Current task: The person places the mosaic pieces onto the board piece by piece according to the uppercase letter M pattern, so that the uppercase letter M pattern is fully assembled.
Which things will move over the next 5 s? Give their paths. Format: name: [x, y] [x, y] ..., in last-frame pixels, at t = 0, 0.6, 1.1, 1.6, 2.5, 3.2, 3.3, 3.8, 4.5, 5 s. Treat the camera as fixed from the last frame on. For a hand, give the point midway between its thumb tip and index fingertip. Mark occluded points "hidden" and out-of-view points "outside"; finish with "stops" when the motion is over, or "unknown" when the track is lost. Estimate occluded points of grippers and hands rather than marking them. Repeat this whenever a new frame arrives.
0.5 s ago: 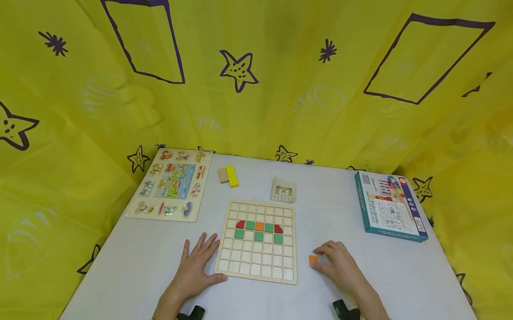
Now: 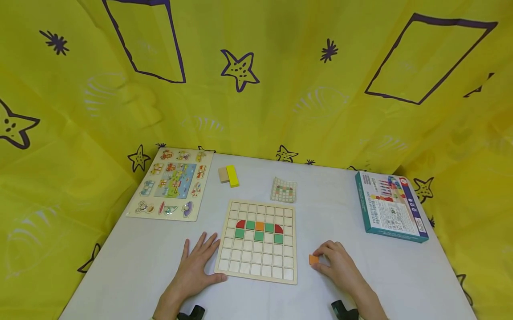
orange square mosaic tile: [313, 260] [308, 250] [294, 242] [273, 240] [246, 241] [240, 243] stops
right hand: [316, 262] [311, 252] [297, 246] [276, 243] [249, 243] [242, 246] [242, 245] [240, 246] [255, 237] [286, 232]

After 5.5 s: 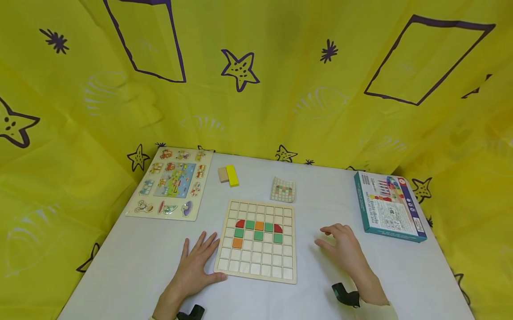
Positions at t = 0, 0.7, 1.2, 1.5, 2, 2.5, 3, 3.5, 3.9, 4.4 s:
orange square mosaic tile: [346, 265] [346, 266] [346, 266] [346, 265] [339, 259] [314, 246] [293, 242] [281, 246] [278, 248] hidden
right hand: [322, 237] [345, 262] [348, 265] [349, 266] [343, 260] [318, 248] [296, 245] [283, 248] [280, 250] unknown

